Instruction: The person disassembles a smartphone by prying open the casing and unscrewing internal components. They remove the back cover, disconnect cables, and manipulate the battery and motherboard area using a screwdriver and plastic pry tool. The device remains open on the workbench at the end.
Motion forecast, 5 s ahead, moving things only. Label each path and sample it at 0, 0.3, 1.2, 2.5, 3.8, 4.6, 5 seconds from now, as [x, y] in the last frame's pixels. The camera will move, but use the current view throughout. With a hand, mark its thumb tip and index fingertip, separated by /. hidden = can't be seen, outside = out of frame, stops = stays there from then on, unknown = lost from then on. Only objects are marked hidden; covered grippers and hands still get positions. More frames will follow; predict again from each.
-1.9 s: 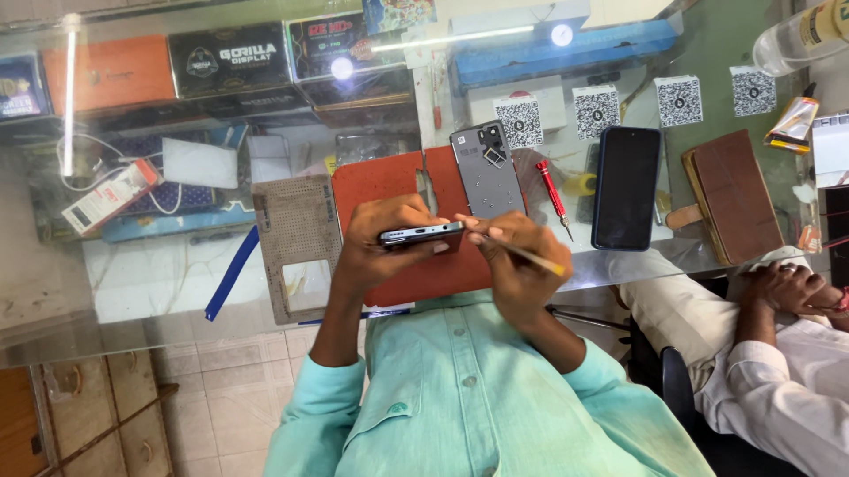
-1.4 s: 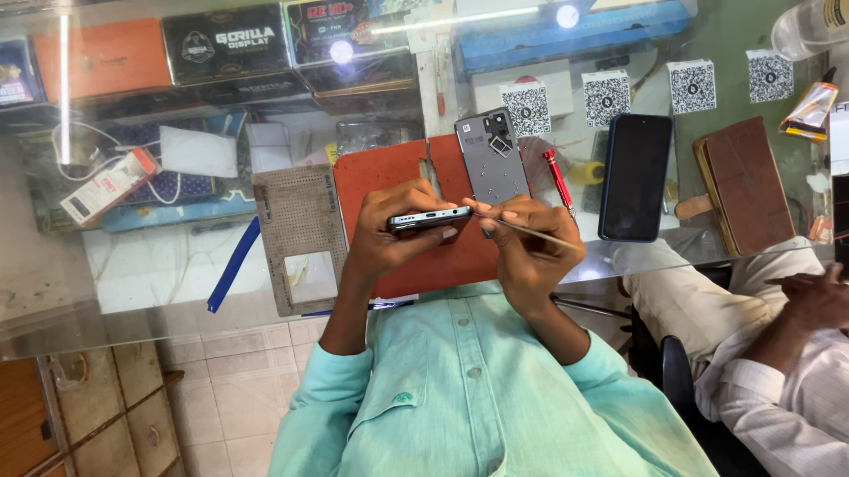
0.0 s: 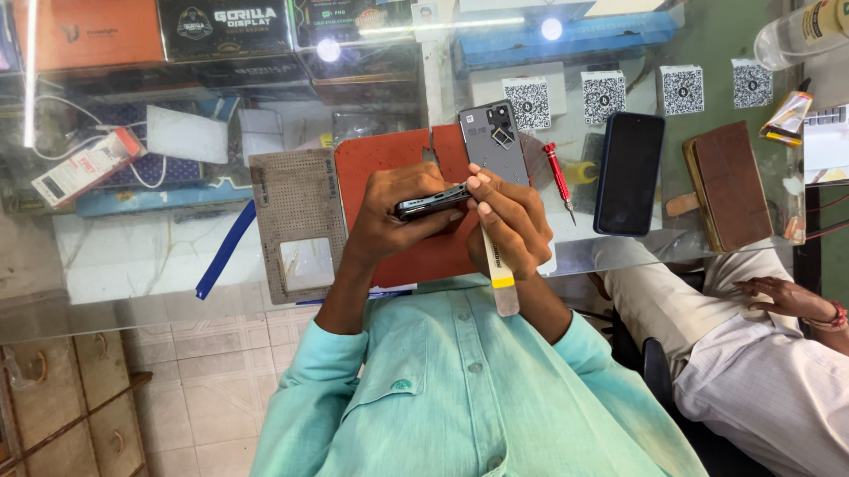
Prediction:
smartphone body with battery: [432, 201] [432, 207] [431, 218] [452, 217] [395, 232] [385, 244] [393, 250]
gray phone midframe with black sheet: [432, 204] [433, 210] [437, 219] [458, 220] [391, 231] [385, 241] [376, 227]
flat pry tool with yellow stripe: [496, 257] [542, 226] [542, 217] [564, 219] [520, 291] [513, 269] [509, 285]
left hand: [459, 216]/[454, 201] [460, 222]/[450, 200] [387, 211]/[485, 205] [413, 216]/[497, 199] [492, 274]/[447, 194] [406, 279]/[364, 209] [372, 273]/[333, 207]
right hand: [480, 188]/[485, 201] [498, 197]/[513, 204] [467, 229]/[484, 213] [478, 225]/[501, 213] [466, 257]/[477, 256] [472, 247]/[491, 250] [507, 271]/[520, 255]

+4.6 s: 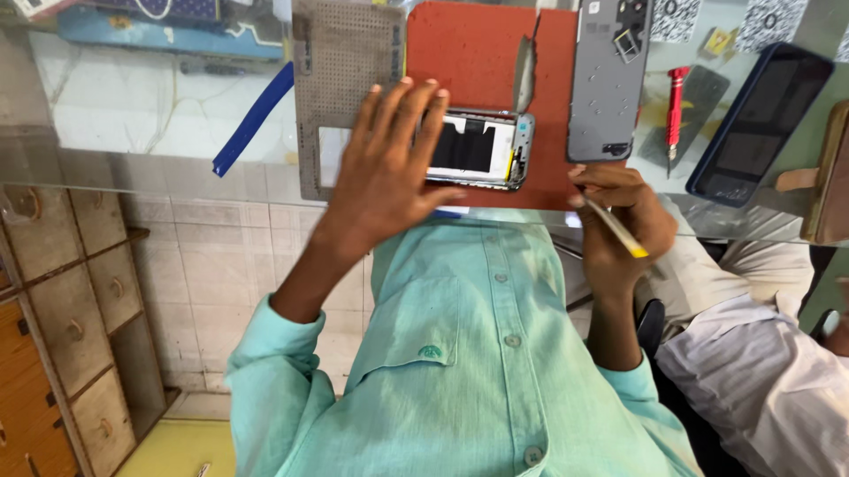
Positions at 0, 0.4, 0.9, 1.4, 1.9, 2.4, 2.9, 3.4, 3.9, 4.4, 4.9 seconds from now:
smartphone body with battery: [458, 151] [466, 162] [466, 162] [466, 162] [466, 162] [466, 162] [393, 137] [399, 151] [490, 179] [571, 185] [498, 73]
gray phone midframe with black sheet: [454, 146] [449, 125] [412, 92] [528, 172] [510, 115] [553, 66] [572, 68] [573, 81] [591, 72] [580, 68] [560, 71]
flat pry tool with yellow stripe: [616, 228] [603, 246] [588, 268] [574, 290] [623, 227] [614, 159] [624, 155] [622, 175] [610, 182] [617, 187] [648, 182]
left hand: [464, 199]/[439, 96] [424, 181]/[403, 83] [422, 138]/[365, 33] [529, 215]/[567, 129] [571, 106]/[577, 46] [448, 82]/[436, 27] [330, 185]/[336, 69] [329, 187]/[336, 98] [412, 219]/[434, 99] [526, 260]/[543, 70] outside/[511, 15]
right hand: [569, 185]/[594, 196] [667, 249]/[690, 231] [675, 278]/[680, 229] [571, 231]/[595, 221] [645, 193]/[657, 195] [638, 154]/[641, 170] [642, 154]/[657, 155] [638, 169]/[655, 170] [617, 186]/[641, 180] [626, 185]/[644, 184] [634, 199]/[667, 189]

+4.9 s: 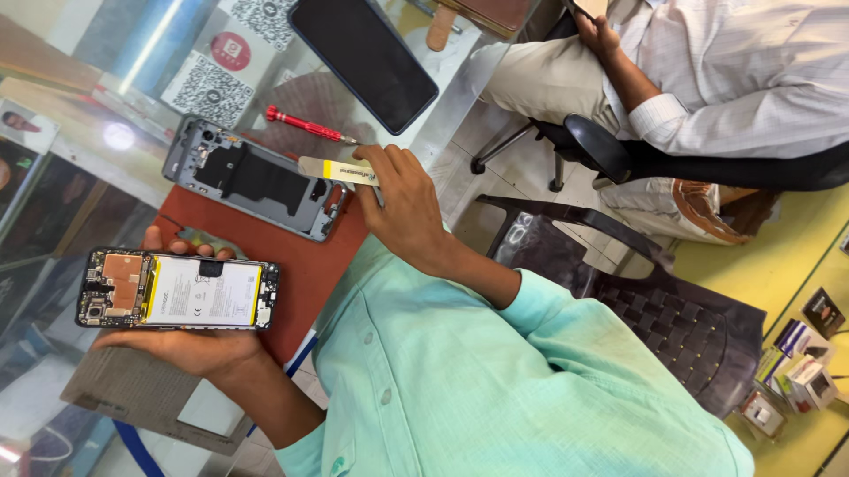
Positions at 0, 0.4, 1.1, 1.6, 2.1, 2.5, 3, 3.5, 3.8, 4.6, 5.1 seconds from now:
smartphone body with battery: [178, 290] [177, 293] [168, 312] [163, 324] [163, 324] [171, 322] [168, 312] [97, 314] [109, 314] [145, 302] [154, 306]
flat pry tool with yellow stripe: [345, 172] [350, 166] [371, 144] [372, 144] [369, 146] [368, 150] [354, 154] [254, 253] [199, 307] [194, 349] [190, 378]
left hand: [79, 353]/[161, 242] [78, 349]/[157, 247] [68, 366]/[140, 266] [58, 381]/[136, 285] [67, 378]/[132, 288] [76, 375]/[142, 289] [65, 347]/[165, 273] [18, 331]/[112, 252] [26, 316]/[107, 255] [62, 307]/[144, 255] [76, 304]/[141, 256]
right hand: [362, 184]/[358, 158] [362, 180]/[361, 154] [373, 162]/[384, 147] [377, 164]/[384, 147] [370, 164]/[380, 142] [375, 161]/[380, 143] [372, 163]/[366, 146] [309, 238]/[288, 225] [256, 288]/[244, 287] [176, 287]/[159, 288] [148, 285]/[126, 283]

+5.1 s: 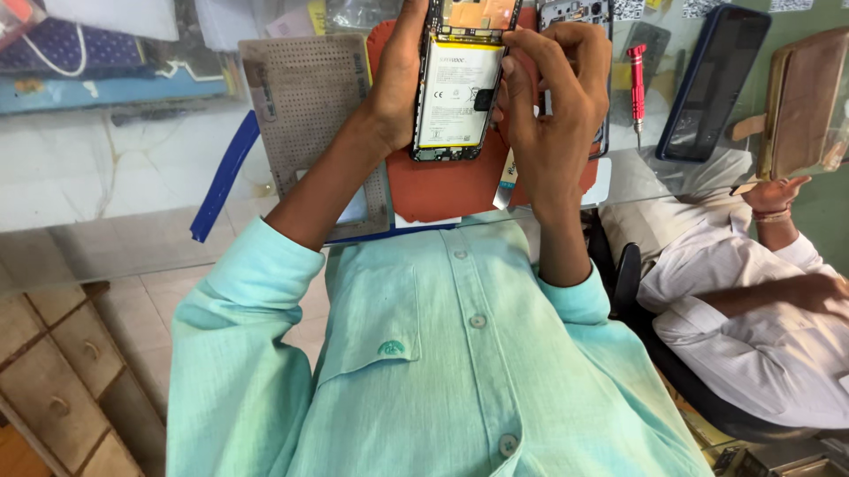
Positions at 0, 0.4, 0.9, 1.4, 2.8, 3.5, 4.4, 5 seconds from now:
smartphone body with battery: [460, 73] [439, 78] [443, 86] [444, 93] hidden [443, 84] stops
flat pry tool with yellow stripe: [507, 183] [508, 151] [510, 114] [498, 162] [467, 179] stops
red precision screwdriver: [637, 90] [637, 90] [637, 90] [637, 90] [542, 118] [527, 128] [525, 126] [475, 143]
left hand: outside/[509, 27] outside/[470, 51] [403, 21]/[468, 54] [401, 27]/[465, 61] unknown
right hand: [509, 60]/[514, 40] [440, 153]/[448, 131] [434, 150]/[452, 134] [462, 148]/[488, 150] [524, 121]/[609, 83] [513, 130]/[578, 100] [510, 128]/[576, 95] [449, 155]/[484, 135]

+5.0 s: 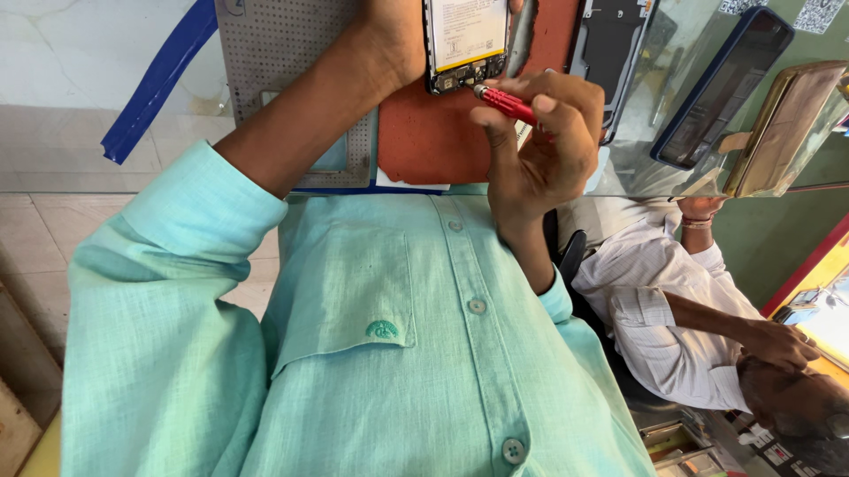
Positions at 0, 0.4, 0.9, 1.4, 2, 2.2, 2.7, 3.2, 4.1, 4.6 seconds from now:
smartphone body with battery: [467, 27] [471, 21] [471, 17] [473, 17] [473, 15] [460, 20] [477, 18] [478, 17] [475, 11] [480, 3]
red precision screwdriver: [511, 105] [515, 117] [527, 103] [542, 102] [572, 101] [633, 104] [547, 108] [532, 121] [513, 122] [520, 129]
right hand: [480, 110]/[546, 93] [500, 117]/[537, 116] [510, 114]/[562, 101] [531, 105]/[574, 84] [537, 90]/[634, 71] [594, 105]/[720, 90] [514, 110]/[616, 78] [505, 119]/[591, 96] [486, 124]/[557, 114] [498, 142]/[546, 127]

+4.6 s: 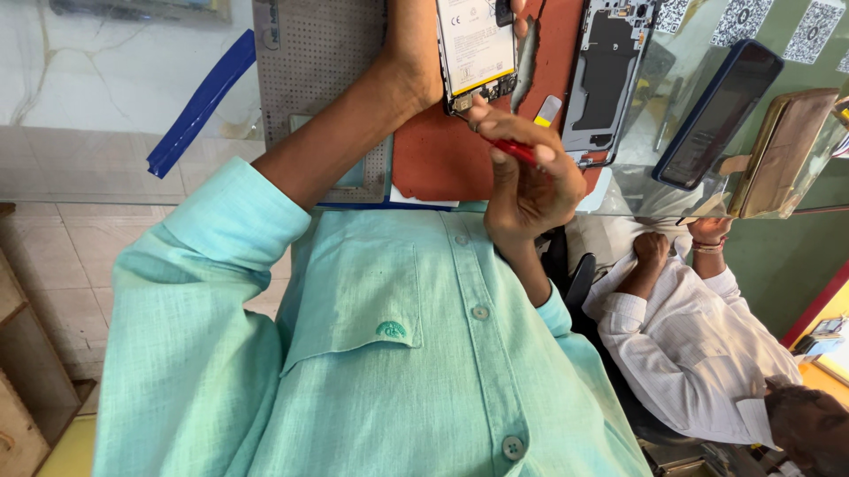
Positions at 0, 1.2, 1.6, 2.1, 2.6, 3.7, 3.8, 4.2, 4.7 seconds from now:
smartphone body with battery: [476, 34] [486, 0] [485, 2] outside stops
red precision screwdriver: [512, 147] [520, 129] [516, 131] [522, 146] [603, 134] [506, 100] [506, 101] [515, 105] [503, 127]
left hand: outside/[495, 4] outside outside outside outside outside outside stops
right hand: [493, 159]/[534, 145] [506, 148]/[553, 130] [501, 152]/[555, 137] [517, 139]/[538, 136] [569, 127]/[641, 98] [502, 106]/[502, 78] [504, 107]/[501, 81] [505, 108]/[502, 88] [485, 109]/[487, 87]

